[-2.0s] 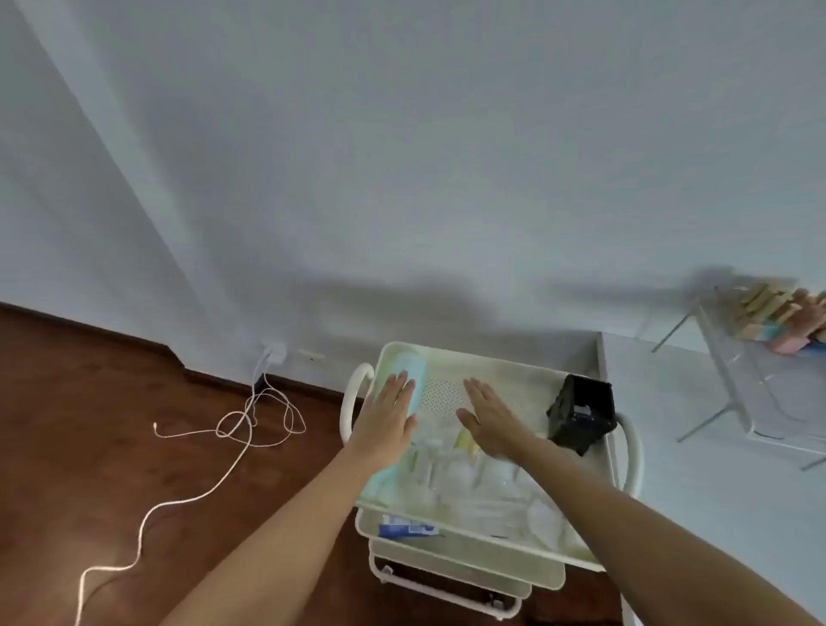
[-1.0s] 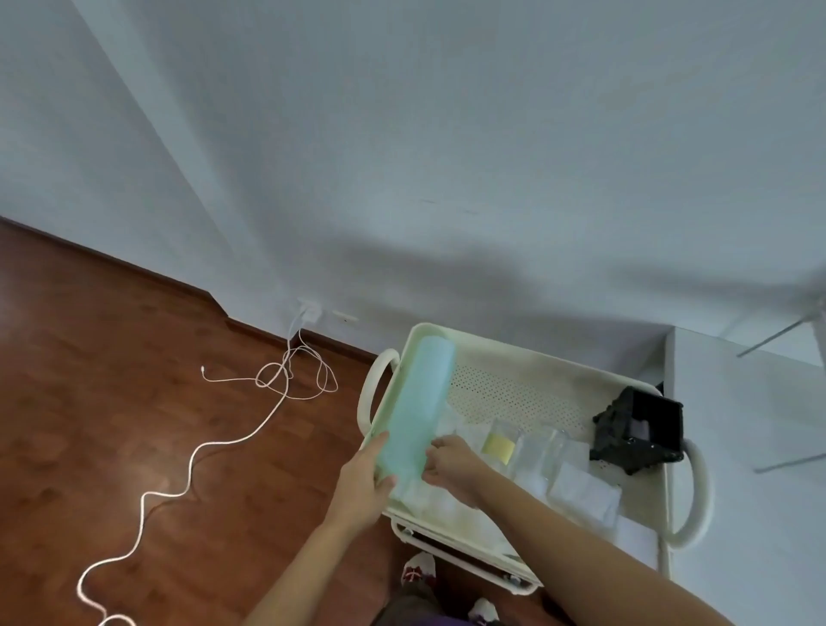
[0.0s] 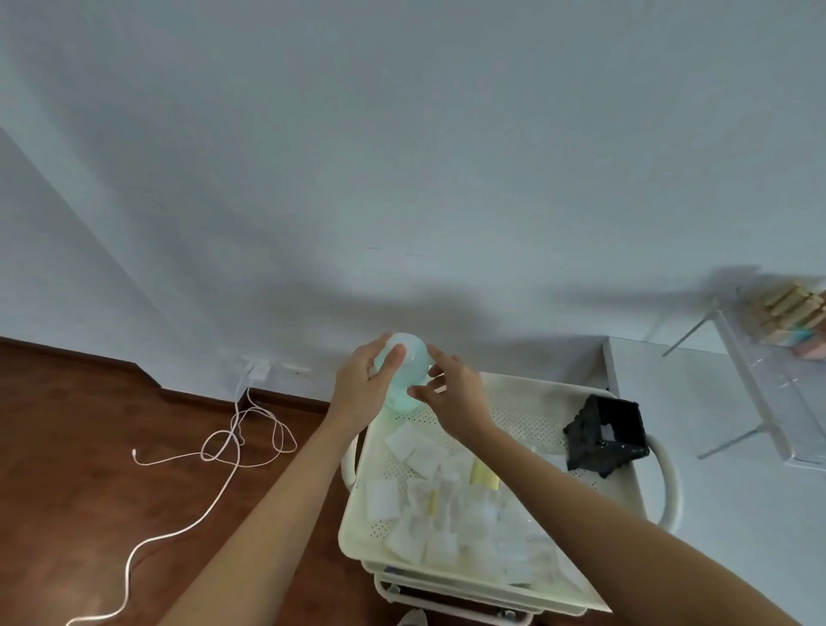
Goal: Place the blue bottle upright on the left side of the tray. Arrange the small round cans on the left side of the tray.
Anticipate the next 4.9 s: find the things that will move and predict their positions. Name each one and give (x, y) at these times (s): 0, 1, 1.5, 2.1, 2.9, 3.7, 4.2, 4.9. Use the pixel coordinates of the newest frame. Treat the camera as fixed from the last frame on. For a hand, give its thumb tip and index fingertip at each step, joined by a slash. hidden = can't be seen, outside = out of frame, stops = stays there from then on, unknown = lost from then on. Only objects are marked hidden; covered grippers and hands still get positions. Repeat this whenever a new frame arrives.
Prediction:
small round white-capped can: (444, 527) (444, 527) (442, 512) (431, 434) (451, 388) (438, 387) stops
small round white-capped can: (480, 501) (480, 501) (472, 502) (483, 463) (473, 396) stops
small round white-capped can: (516, 490) (516, 490) (516, 490) (516, 490) (516, 490) (516, 490) (519, 509) (446, 420)
small round white-capped can: (503, 564) (503, 564) (503, 564) (503, 564) (503, 564) (503, 564) (503, 564) (519, 550)
left hand: (402, 345)/(394, 331) (437, 465)/(424, 434) (463, 549)/(421, 516) (439, 436)/(419, 418) (438, 394)/(448, 376) (488, 500)/(536, 505) (509, 508)/(539, 490) (464, 433)/(446, 409)
right hand: (408, 386)/(424, 341) (497, 479)/(485, 463) (488, 504)/(459, 496) (487, 481)/(483, 443) (466, 408)/(479, 387) (558, 544)/(547, 535) (538, 581)/(524, 539) (514, 566)/(520, 548)

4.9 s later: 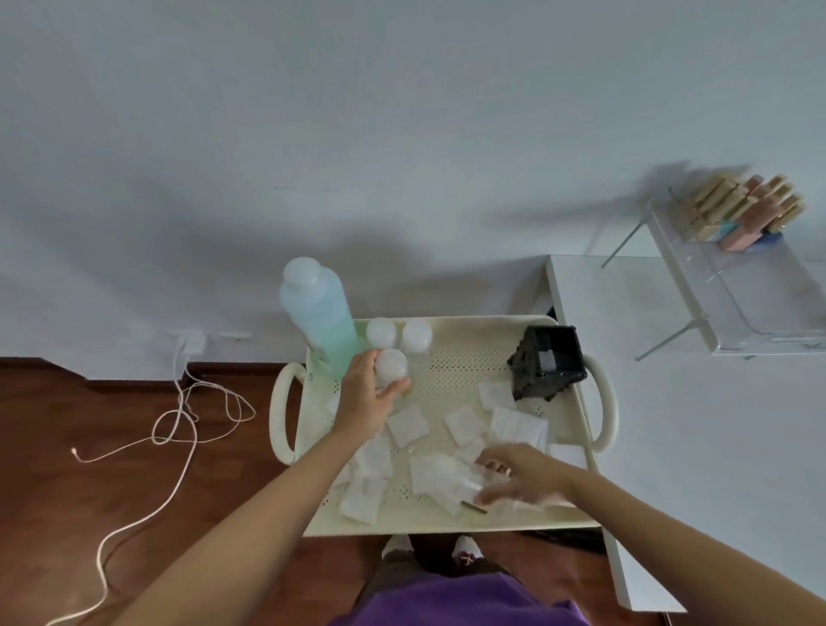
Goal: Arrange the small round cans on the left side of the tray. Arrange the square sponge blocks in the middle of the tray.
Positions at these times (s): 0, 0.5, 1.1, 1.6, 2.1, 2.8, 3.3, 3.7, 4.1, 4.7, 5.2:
small round white-capped can: (475, 483) (452, 380) (419, 373) stops
thick white square block: (519, 428) (519, 428) (519, 428) (519, 428) (533, 447) (472, 351) (459, 344) stops
thick white square block: (567, 461) (567, 461) (567, 461) (567, 461) (581, 476) (516, 401) (503, 345) (499, 340) (494, 335) (486, 341) (486, 341)
left hand: (410, 379)/(389, 358) (395, 375)/(376, 359) (394, 378)/(373, 358) (485, 421)/(496, 386) (512, 433)/(550, 421) (463, 375)/(457, 348) (457, 366)/(451, 341) (439, 356)/(448, 339) (451, 356)/(450, 319) (475, 401)/(482, 380) (470, 424)/(455, 409)
right hand: (472, 499)/(477, 478) (443, 410)/(454, 389) (413, 399)/(427, 367) (555, 417)/(542, 405) (578, 498)/(544, 463) (520, 402)/(512, 394) (502, 353)/(510, 364) (487, 368)/(491, 354) (497, 369)/(506, 328) (524, 402)/(515, 393) (499, 398)/(515, 396)

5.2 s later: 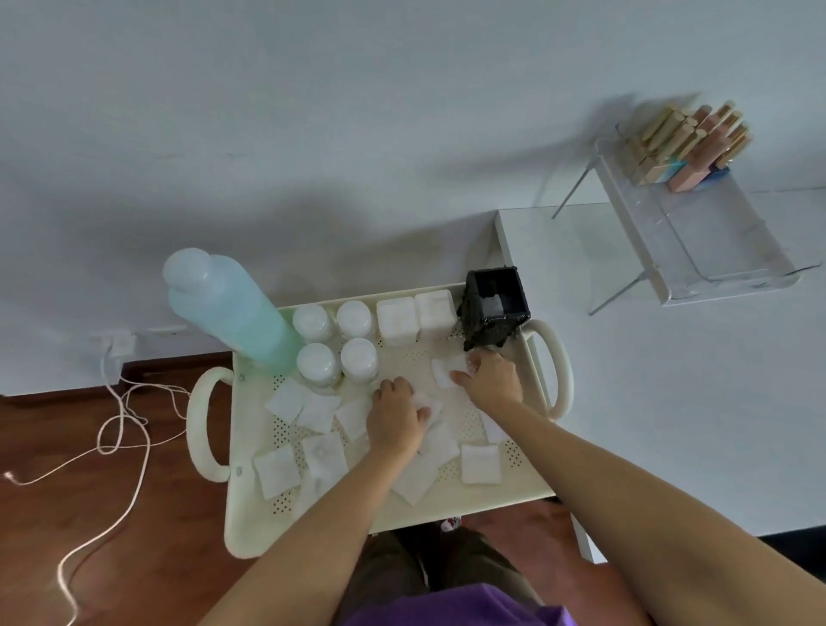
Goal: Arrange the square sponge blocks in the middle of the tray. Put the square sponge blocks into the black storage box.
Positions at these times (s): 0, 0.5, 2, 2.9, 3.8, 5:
thin white square pad: (448, 370) (462, 370) (494, 290) hidden hidden hidden
thin white square pad: (440, 445) (440, 445) (440, 445) (438, 428) (499, 285) hidden
thin white square pad: (494, 427) (494, 427) (494, 427) (494, 421) (538, 336) (492, 295)
left hand: (425, 404)/(409, 390) (420, 405)/(411, 396) (461, 315)/(458, 288) (443, 435)/(434, 429) (484, 288)/(492, 288) (420, 419)/(425, 413)
right hand: (454, 372)/(470, 368) (472, 379)/(479, 380) (502, 289)/(493, 286) (516, 433)/(511, 403) (537, 342)/(561, 332) (501, 290)/(511, 291)

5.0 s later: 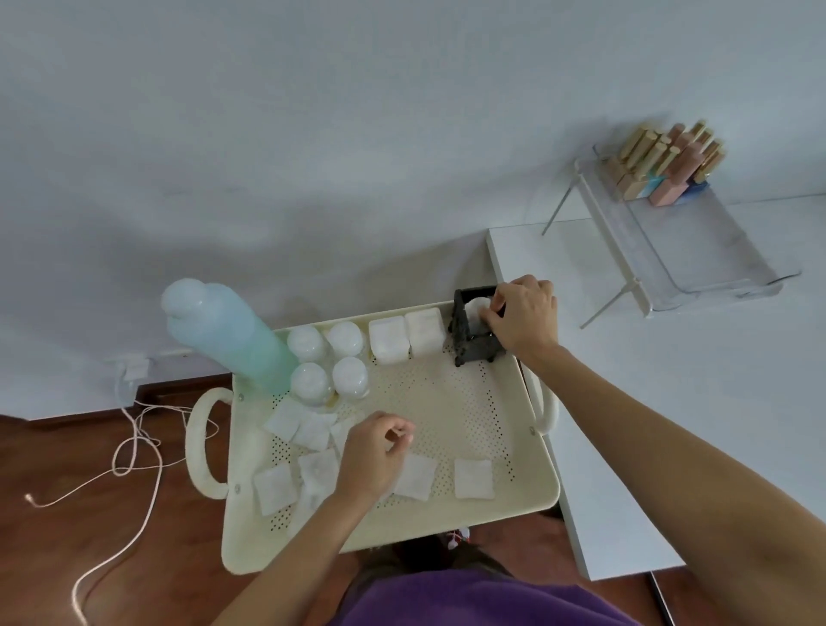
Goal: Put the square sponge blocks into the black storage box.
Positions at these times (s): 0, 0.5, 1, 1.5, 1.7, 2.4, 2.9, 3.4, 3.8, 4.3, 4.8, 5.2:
thin white square pad: (416, 476) (415, 479) (418, 449) (482, 325) (495, 317) hidden hidden hidden hidden hidden hidden hidden
thin white square pad: (474, 478) (474, 478) (467, 481) (492, 403) (512, 362) (480, 312) (478, 316) hidden hidden hidden hidden hidden
thin white square pad: (343, 435) (343, 435) (343, 435) (343, 435) (343, 435) (343, 435) (343, 435) (357, 439) (347, 442) (397, 354) (487, 310) hidden
thin white square pad: (388, 463) (388, 463) (388, 463) (388, 463) (388, 463) (388, 463) (388, 463) (388, 463) (382, 456) (419, 429) (518, 329) (479, 313)
left hand: (410, 435)/(415, 429) (419, 478)/(410, 453) (419, 437)/(413, 434) (458, 322)/(458, 326) (471, 310)/(477, 310) (422, 343)/(434, 334) (345, 442)/(347, 423) (352, 434)/(346, 432) (347, 437)/(337, 441) (393, 354)/(387, 360) (470, 307)/(478, 308) (443, 344)/(447, 338)
right hand: (486, 307)/(496, 308) (478, 416)/(479, 417) (475, 478)/(477, 472) (504, 405)/(511, 404) (521, 367)/(516, 362) (486, 306)/(480, 294) (489, 305)/(479, 312) (437, 397)/(432, 395) (388, 451)/(403, 426) (428, 430)/(435, 430) (542, 322)/(537, 325) (490, 299)/(476, 300)

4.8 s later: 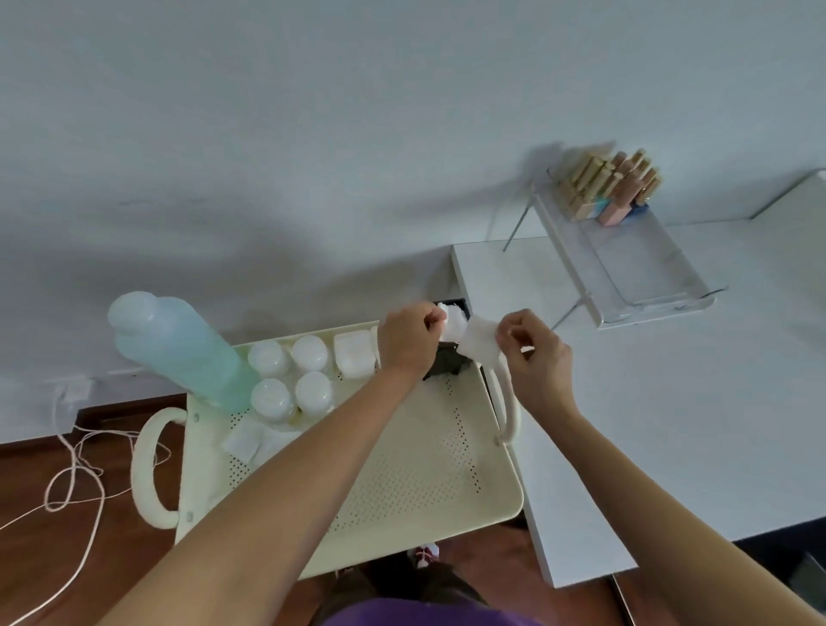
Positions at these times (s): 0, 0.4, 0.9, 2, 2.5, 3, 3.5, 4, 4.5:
thin white square pad: (480, 341) (443, 326) (446, 323) (446, 323) (446, 323) (446, 323) hidden hidden hidden
thin white square pad: (244, 440) (244, 440) (244, 440) (248, 487) (254, 484) (261, 480) (401, 339) (447, 315) hidden
thin white square pad: (275, 448) (275, 448) (275, 448) (339, 445) (318, 490) (341, 460) (460, 334) (489, 317) (445, 320)
thin white square pad: (229, 513) (229, 513) hidden hidden hidden (257, 494) (413, 356) (450, 325) hidden
thin white square pad: (275, 499) (275, 499) (275, 499) (275, 499) (291, 513) (332, 478) (465, 343) (505, 317) (454, 320)
left hand: (435, 320)/(442, 321) (407, 357)/(411, 350) (226, 457)/(227, 439) (235, 498)/(228, 471) (225, 506)/(234, 487) (265, 487)/(247, 479) (403, 339)/(407, 337) (448, 332)/(443, 303) (375, 382)/(369, 368)
right hand: (503, 334)/(498, 336) (453, 312)/(441, 313) (379, 378)/(374, 372) (348, 447)/(354, 447) (320, 502)/(322, 477) (357, 468)/(371, 466) (485, 338)/(482, 335) (502, 315)/(497, 308) (458, 319)/(460, 314)

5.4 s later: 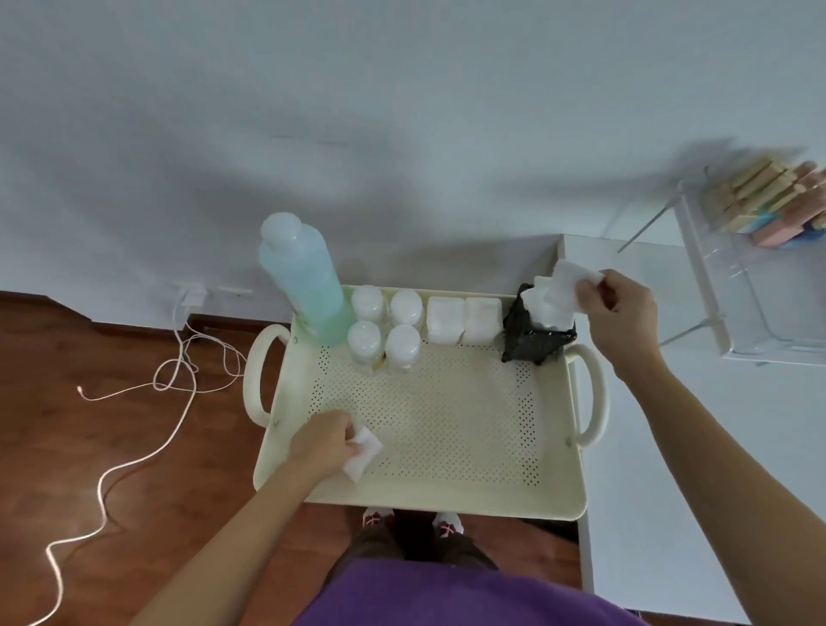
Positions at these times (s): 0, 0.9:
thin white square pad: (361, 453) (549, 300)
left hand: (359, 442)/(351, 440) (540, 295)/(549, 285)
right hand: (587, 285)/(588, 305) (588, 301)/(569, 295)

